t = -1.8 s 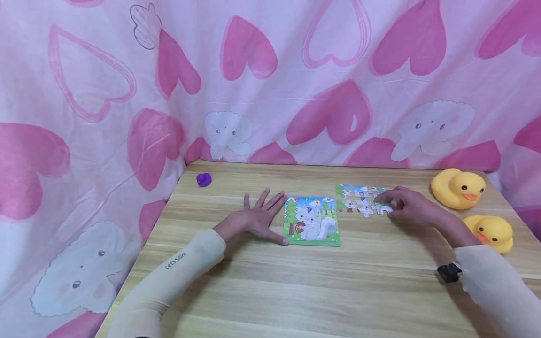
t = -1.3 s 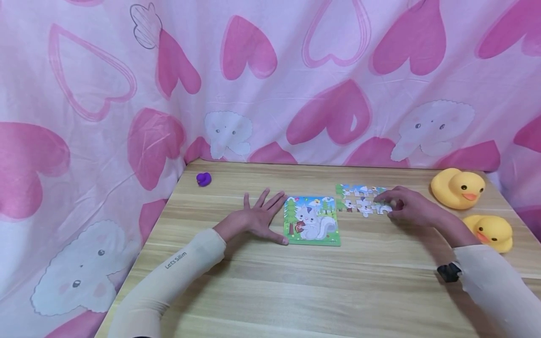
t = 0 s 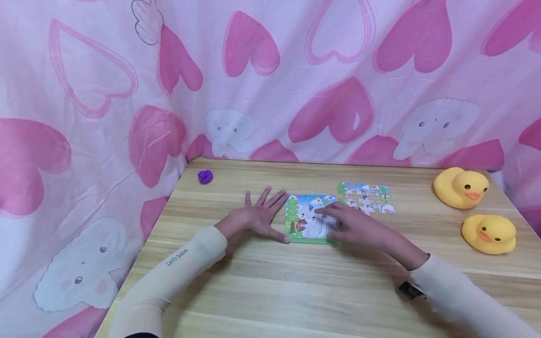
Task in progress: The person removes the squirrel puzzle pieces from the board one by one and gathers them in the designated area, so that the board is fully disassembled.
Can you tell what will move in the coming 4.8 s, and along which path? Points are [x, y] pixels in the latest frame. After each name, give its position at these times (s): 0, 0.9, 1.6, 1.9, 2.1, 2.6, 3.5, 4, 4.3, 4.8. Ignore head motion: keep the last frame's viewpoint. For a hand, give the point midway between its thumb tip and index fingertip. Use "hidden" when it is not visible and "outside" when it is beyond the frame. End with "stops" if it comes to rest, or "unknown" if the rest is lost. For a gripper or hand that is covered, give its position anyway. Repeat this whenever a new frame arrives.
puzzle piece with tree trunk and acorn: [298, 226] [298, 226] [298, 227] [298, 227] [299, 226] [318, 222] [348, 220] stops
right hand: [322, 226] [299, 227] [298, 231] [298, 231] [300, 227] [320, 223] [354, 220] [351, 219] [347, 217] [326, 228]

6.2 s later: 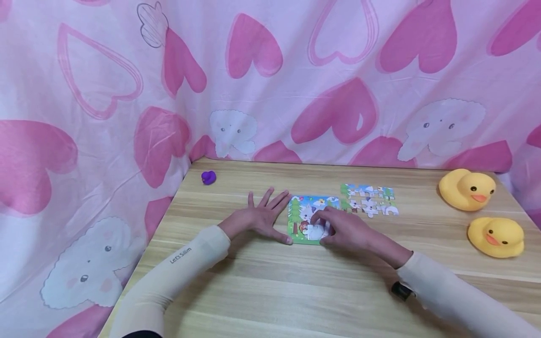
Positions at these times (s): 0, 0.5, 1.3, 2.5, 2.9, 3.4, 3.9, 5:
white squirrel body puzzle piece: [316, 231] [317, 232] [321, 228] [375, 225] [374, 225] [373, 224] hidden [376, 223]
right hand: [318, 235] [316, 237] [322, 231] [378, 228] [377, 227] [374, 225] [353, 228] [332, 236]

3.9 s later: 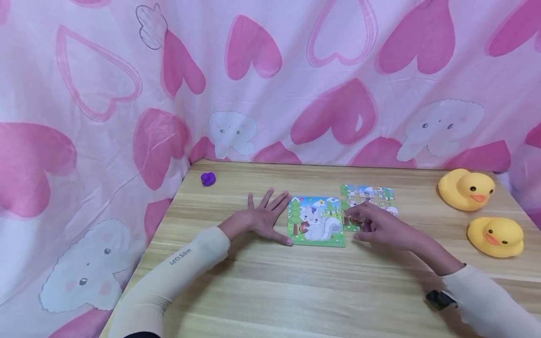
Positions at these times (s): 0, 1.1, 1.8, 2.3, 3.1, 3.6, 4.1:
puzzle piece with squirrel tail and grass: [335, 231] [335, 231] [335, 231] [336, 230] [354, 222] [394, 224] [397, 225]
right hand: [352, 229] [332, 236] [333, 236] [333, 234] [357, 224] [397, 226] [400, 228]

